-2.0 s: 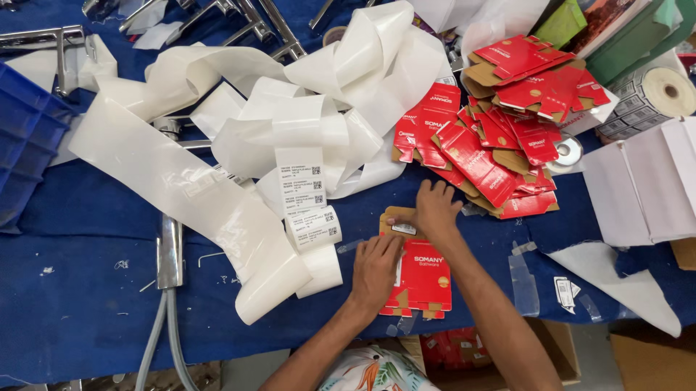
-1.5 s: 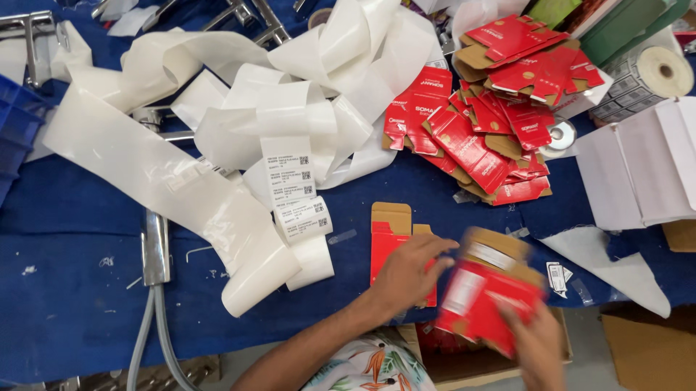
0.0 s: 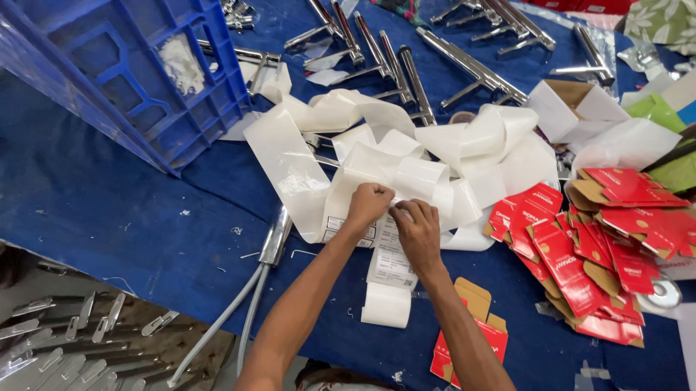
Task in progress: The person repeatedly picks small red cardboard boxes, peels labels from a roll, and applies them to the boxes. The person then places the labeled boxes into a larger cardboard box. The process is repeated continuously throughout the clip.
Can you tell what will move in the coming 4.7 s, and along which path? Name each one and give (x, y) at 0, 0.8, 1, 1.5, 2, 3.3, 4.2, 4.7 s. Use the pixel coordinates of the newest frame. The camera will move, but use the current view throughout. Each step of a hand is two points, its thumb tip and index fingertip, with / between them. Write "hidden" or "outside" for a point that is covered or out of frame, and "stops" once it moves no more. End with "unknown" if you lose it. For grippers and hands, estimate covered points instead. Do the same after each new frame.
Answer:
narrow white label strip: (393, 244) (389, 252) (389, 255) (400, 227) (390, 241) (409, 239) stops
wide white label strip: (304, 190) (304, 190) (304, 190) (304, 190) (304, 190) (304, 190) (304, 190) (310, 212)
white QR code label: hidden hidden hidden hidden (406, 215) (462, 330) (452, 330) (445, 330)
left hand: (391, 192)/(390, 199) (402, 194)/(400, 205) (406, 195)/(404, 203) (402, 187)/(400, 195) (398, 190)/(399, 203) (447, 373)/(448, 365) (360, 306)/(350, 297) (326, 247)/(302, 233)
right hand: (392, 214)/(391, 205) (400, 218)/(400, 209) (401, 219)/(407, 206) (435, 211)/(448, 205) (393, 218)/(394, 209) (463, 326)/(481, 323) (419, 309)/(436, 297) (367, 265)/(379, 249)

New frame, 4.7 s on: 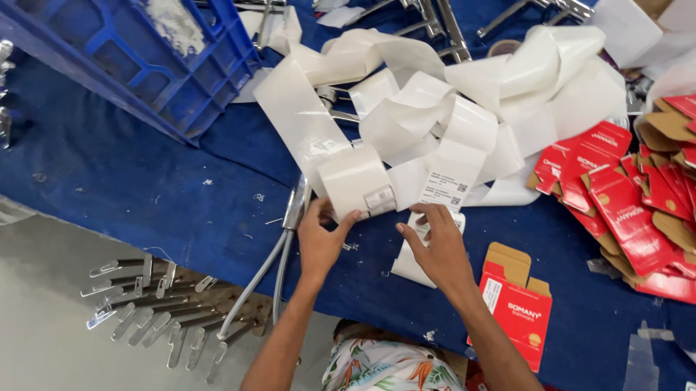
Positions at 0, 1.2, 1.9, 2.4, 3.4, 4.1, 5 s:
small red cardboard box: (512, 310) (512, 310) (519, 320) (518, 311) outside hidden hidden
white QR code label: (490, 295) (490, 295) hidden hidden outside hidden hidden
small black-bordered label: hidden hidden (553, 302) (510, 271) outside hidden hidden
left hand: (358, 210)/(333, 196) (354, 180)/(359, 180) (498, 324)/(513, 274) (503, 310)/(508, 288) (540, 335)/(540, 325) (465, 315)/(462, 305) (436, 181)/(422, 164)
right hand: (401, 228)/(414, 211) (374, 215)/(371, 203) (556, 298)/(565, 280) (497, 266)/(524, 228) outside (555, 344)/(561, 335) (445, 242)/(457, 231)

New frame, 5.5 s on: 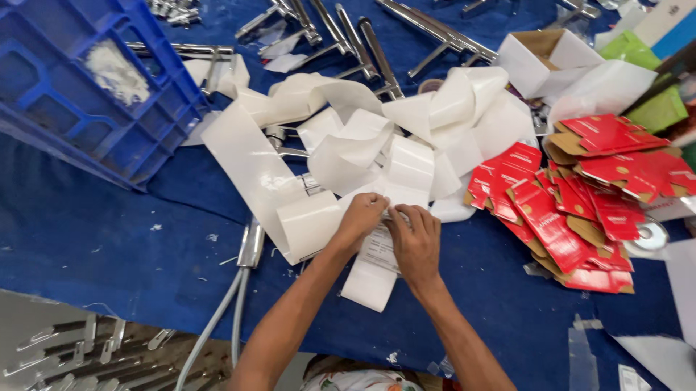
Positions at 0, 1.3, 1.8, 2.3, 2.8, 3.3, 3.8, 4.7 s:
small red cardboard box: (549, 225) (568, 224) (540, 262) (490, 310) (486, 314) stops
wide white label strip: (277, 201) (277, 201) (277, 201) (277, 201) (277, 201) (277, 201) (307, 228) (296, 223)
white QR code label: (391, 215) (571, 359) (575, 349) (477, 309) (469, 310) (465, 309) stops
left hand: (386, 199)/(389, 210) (560, 235)/(562, 215) (508, 239)/(502, 240) (457, 288)/(461, 271) (463, 296)/(464, 284) (351, 337)/(323, 313) (315, 258)/(312, 255) (300, 246)/(311, 243)
right hand: (386, 221)/(390, 207) (585, 363)/(594, 355) (595, 351)/(601, 344) (484, 299)/(491, 294) (469, 290)/(503, 293) (420, 323)/(439, 281) (342, 252)/(346, 245) (315, 264)/(314, 240)

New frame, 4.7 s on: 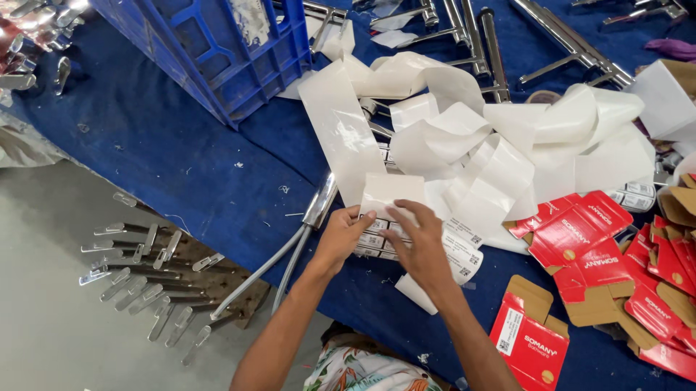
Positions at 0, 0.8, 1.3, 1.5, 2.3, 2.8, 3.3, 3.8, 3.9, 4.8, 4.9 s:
small red cardboard box: (530, 337) (530, 337) (530, 337) (534, 344) (532, 344) (528, 345) (557, 370) outside hidden hidden hidden
small red cardboard box: (579, 230) (579, 230) (579, 230) (579, 230) (579, 230) (579, 230) (579, 230) (582, 211) (583, 203) (589, 301) (539, 288)
small red cardboard box: (593, 277) (593, 277) (593, 277) (593, 277) (593, 277) (593, 277) (593, 277) (593, 277) (593, 277) (561, 367) (539, 353)
wide white label strip: (375, 190) (409, 183) (445, 197) stops
white QR code label: (509, 331) (509, 331) (509, 331) (509, 333) (510, 338) (513, 329) (530, 351) hidden hidden hidden hidden
small black-bordered label: hidden hidden (529, 296) (566, 325) (543, 298) (527, 300) (567, 324) hidden hidden hidden hidden
left hand: (373, 213)/(382, 214) (372, 205)/(381, 213) (485, 277)/(491, 261) (528, 329)/(534, 292) (529, 329)/(548, 293) (506, 309)/(523, 295) (547, 319)/(556, 306) (568, 254)/(590, 237) (572, 249)/(590, 231) (525, 312)/(536, 301) (503, 294)/(497, 268)
right hand: (385, 233)/(391, 211) (386, 228)/(392, 210) (538, 306)/(563, 281) (571, 326)/(589, 311) (548, 296)/(556, 281) (539, 285)/(550, 278) outside/(583, 376) outside outside (607, 372)/(601, 363) (570, 356)/(580, 358)

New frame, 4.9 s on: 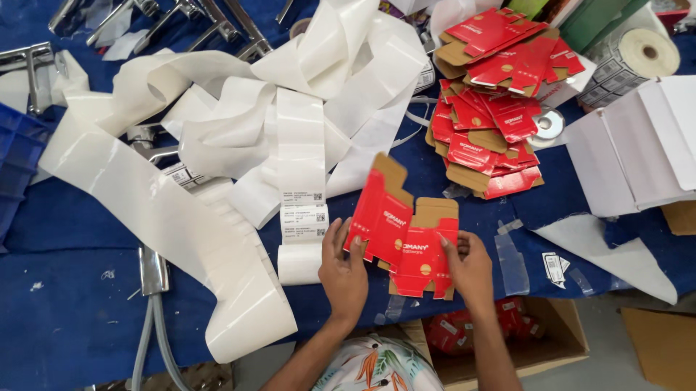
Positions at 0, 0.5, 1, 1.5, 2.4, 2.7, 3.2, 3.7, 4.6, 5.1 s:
small red cardboard box: (382, 215) (411, 256) (408, 254) (408, 254) (408, 254) (408, 254) (417, 262) (407, 260) stops
small red cardboard box: (426, 254) (421, 213) hidden hidden hidden hidden hidden hidden hidden hidden
narrow white label strip: (302, 206) (302, 206) (302, 206) (298, 226) (295, 216) (307, 209) (301, 220) stops
wide white label strip: (212, 239) (212, 239) (212, 239) (212, 239) (212, 239) (212, 239) (212, 239) (212, 239) (168, 252) (186, 234)
white QR code label: hidden (308, 200) (308, 200) (308, 200) (294, 207) (404, 236) (408, 265) (397, 263) (389, 263) (389, 263)
left hand: (356, 242)/(342, 222) (391, 279)/(377, 248) (319, 337)/(299, 310) (270, 222)/(255, 208) (280, 176)/(283, 193) (303, 202)/(290, 191) (390, 320)/(396, 306) (350, 328)/(342, 326) (221, 265)/(231, 259) (216, 269)/(221, 263)
right hand: (444, 242)/(453, 236) (443, 243)/(451, 231) (313, 260)/(324, 243) (305, 210)/(310, 203) (297, 212)/(298, 206) (406, 222)/(425, 199) (401, 240)/(426, 236) (377, 273)/(399, 230) (231, 285)/(225, 271) (243, 280)/(232, 267)

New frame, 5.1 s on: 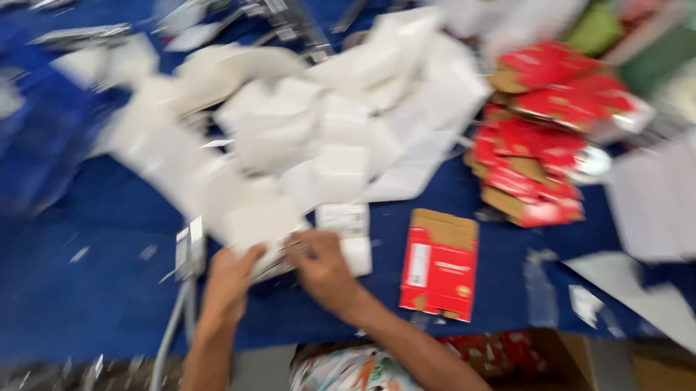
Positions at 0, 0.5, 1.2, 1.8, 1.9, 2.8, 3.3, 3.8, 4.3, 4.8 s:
small red cardboard box: (439, 266) (439, 266) (444, 277) (446, 277) (449, 284) hidden hidden hidden hidden hidden
small red cardboard box: hidden hidden hidden hidden hidden (439, 263) (440, 283) stops
white QR code label: (419, 265) (419, 265) (422, 269) (424, 273) (424, 281) hidden hidden hidden hidden hidden
small black-bordered label: hidden (358, 277) (437, 238) (439, 240) (440, 245) hidden hidden hidden hidden hidden
right hand: (293, 262)/(287, 248) (363, 283)/(361, 274) (436, 235)/(439, 221) (470, 255)/(481, 228) (482, 268)/(499, 250) (430, 277)/(434, 268) (311, 260)/(314, 248) (355, 220)/(367, 214) (348, 231)/(349, 222) (350, 235)/(371, 223)

